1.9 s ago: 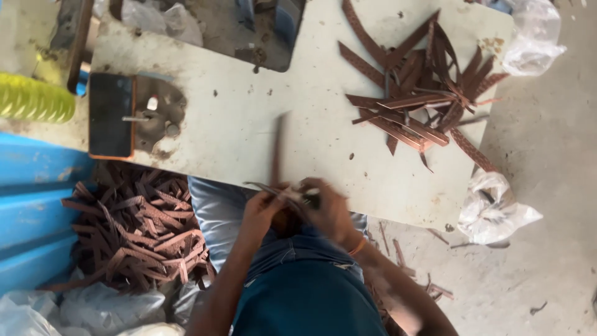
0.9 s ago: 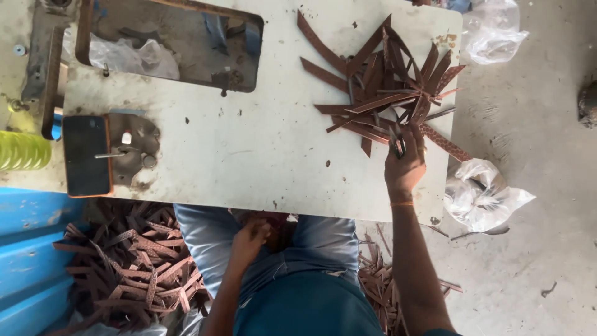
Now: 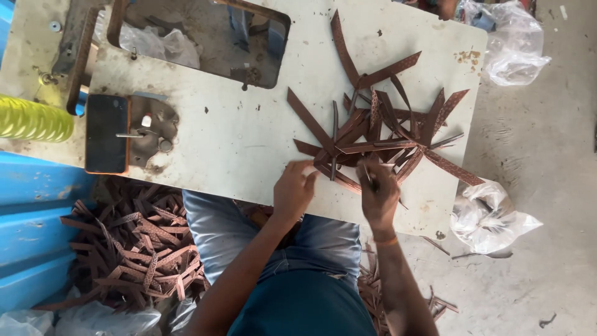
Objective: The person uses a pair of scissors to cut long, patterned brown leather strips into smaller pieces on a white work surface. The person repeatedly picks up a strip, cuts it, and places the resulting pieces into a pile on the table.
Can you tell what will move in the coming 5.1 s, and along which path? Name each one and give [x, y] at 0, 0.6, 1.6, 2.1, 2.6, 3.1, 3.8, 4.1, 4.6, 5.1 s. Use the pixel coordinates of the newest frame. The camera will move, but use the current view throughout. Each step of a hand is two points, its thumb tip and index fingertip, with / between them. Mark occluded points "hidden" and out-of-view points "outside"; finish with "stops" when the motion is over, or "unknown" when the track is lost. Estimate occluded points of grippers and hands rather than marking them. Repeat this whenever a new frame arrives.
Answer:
small thread snip scissors: [370, 177] [335, 152] [327, 166] [294, 179] [269, 169] [290, 175] [327, 184] [301, 184] [298, 181] [298, 179]
V-shaped brown leather strap: [338, 175] [328, 173] [275, 163] [290, 157] [266, 150] [266, 147] [294, 159] [295, 162] [293, 160] [292, 157]
left hand: [318, 173]/[311, 165] [320, 169]/[313, 162] [262, 177]/[260, 173] [277, 187]/[273, 188] unknown
right hand: [357, 173]/[360, 162] [331, 156]/[337, 139] [308, 170]/[311, 159] [294, 188]/[297, 175] [271, 187]/[272, 177] [263, 191]/[259, 175] [311, 187]/[319, 170] [298, 188]/[303, 178] stops

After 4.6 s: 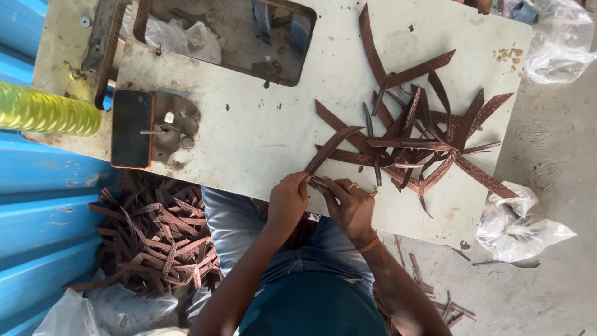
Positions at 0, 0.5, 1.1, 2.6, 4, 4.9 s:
small thread snip scissors: [322, 184] [322, 182] [321, 181] [332, 183] [329, 182] [339, 179]
V-shaped brown leather strap: [317, 161] [317, 158] [316, 158] [326, 164] [329, 166] [332, 159]
left hand: [307, 178]/[306, 175] [308, 178]/[307, 177] [307, 177]/[307, 176] [315, 182]/[312, 178] [319, 187]/[316, 185] [315, 179]/[313, 177]
right hand: [323, 187]/[326, 178] [322, 186]/[326, 178] [323, 187]/[326, 179] [331, 186]/[337, 175] [330, 181]/[332, 178] [340, 183]/[343, 175]

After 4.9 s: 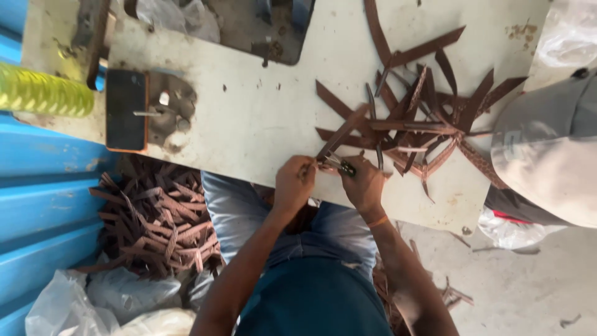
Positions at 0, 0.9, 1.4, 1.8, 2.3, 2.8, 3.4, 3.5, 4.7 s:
small thread snip scissors: [340, 165] [327, 167] [329, 167] [334, 167] [326, 163] [326, 163] [330, 166] [344, 170] [318, 166]
V-shaped brown leather strap: [332, 145] [329, 147] [329, 146] [330, 148] [329, 145] [330, 143] [329, 146] [329, 144] [320, 145]
left hand: [315, 166]/[313, 163] [317, 165]/[314, 163] [318, 167]/[315, 163] [317, 167]/[315, 161] [314, 165]/[313, 161] [313, 164]/[313, 161] [309, 161]/[312, 160] [309, 161]/[312, 161] [296, 163]/[293, 160]
right hand: [340, 169]/[343, 162] [337, 168]/[333, 167] [331, 167]/[333, 164] [338, 166]/[338, 166] [332, 164]/[332, 167] [330, 163]/[330, 163] [335, 164]/[334, 163] [333, 171]/[341, 158] [326, 168]/[326, 165]

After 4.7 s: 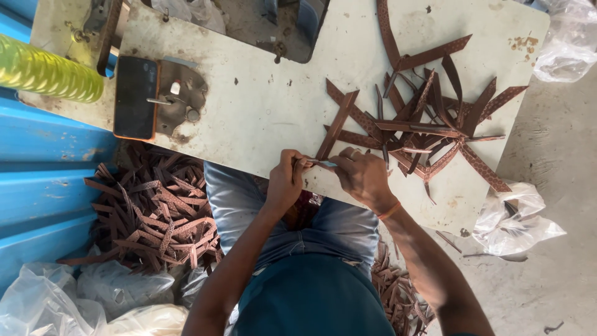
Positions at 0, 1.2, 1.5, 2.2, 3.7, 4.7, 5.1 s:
small thread snip scissors: [325, 163] [320, 167] [339, 169] [263, 221] [363, 183] [337, 146] [327, 157]
V-shaped brown leather strap: [327, 144] [328, 151] [329, 149] [230, 196] hidden hidden hidden
V-shaped brown leather strap: [366, 122] [366, 122] [366, 122] [366, 122] [348, 170] [304, 146] [308, 144]
left hand: [303, 160]/[300, 157] [297, 161]/[295, 159] [294, 159]/[293, 159] [294, 202]/[294, 198] [330, 173]/[336, 173] [321, 165]/[309, 152] [323, 164]/[309, 153]
right hand: [333, 166]/[333, 163] [325, 170]/[324, 163] [330, 172]/[336, 162] [273, 218]/[262, 199] [346, 185]/[339, 185] [343, 153]/[341, 139] [331, 155]/[330, 150]

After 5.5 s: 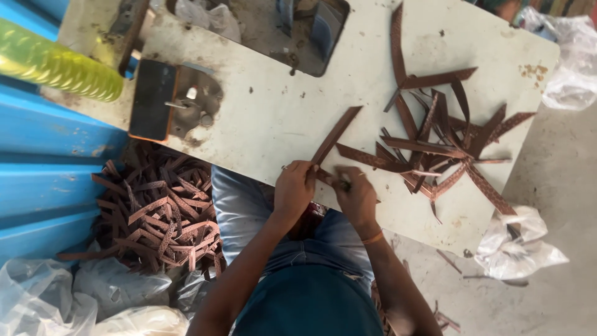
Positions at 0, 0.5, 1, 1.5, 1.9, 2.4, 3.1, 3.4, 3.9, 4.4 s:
small thread snip scissors: [341, 184] [335, 179] [330, 176] [324, 172] [331, 175] [326, 171] [327, 172] [327, 171] [335, 174] [326, 171]
right hand: [335, 178]/[339, 167] [335, 182]/[336, 168] [327, 179]/[332, 169] [323, 176]/[327, 170] [329, 177]/[333, 168] [324, 174]/[329, 167] [328, 177]/[331, 170] [327, 175]/[331, 169] [333, 177]/[335, 170] [323, 175]/[328, 170]

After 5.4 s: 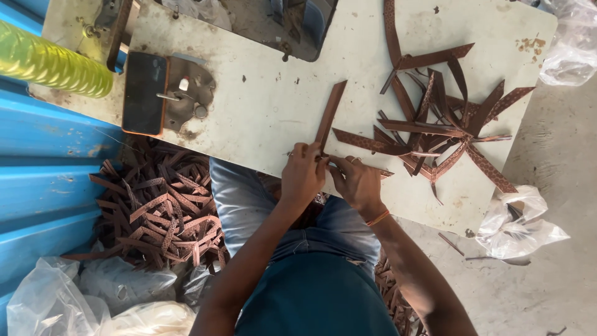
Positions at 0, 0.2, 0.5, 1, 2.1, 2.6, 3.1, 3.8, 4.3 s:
small thread snip scissors: [333, 165] [328, 167] [323, 165] [322, 162] [320, 162] [321, 164] [319, 161] [302, 158] [299, 159]
V-shaped brown leather strap: [322, 136] [319, 143] [315, 143] [322, 146] [322, 146] [321, 146] [314, 144] [299, 139] [299, 140]
left hand: [321, 157]/[316, 149] [313, 163]/[312, 159] [309, 165]/[307, 162] [307, 168]/[308, 160] [306, 162]/[304, 162] [298, 158]/[299, 159] [284, 155]/[289, 155] [277, 152]/[280, 153] [278, 156]/[282, 156]
right hand: [329, 167]/[332, 159] [326, 170]/[330, 163] [323, 170]/[327, 160] [324, 167]/[326, 163] [320, 165]/[321, 159] [319, 167]/[322, 159] [317, 165]/[319, 157] [302, 164]/[305, 152] [300, 161]/[300, 156]

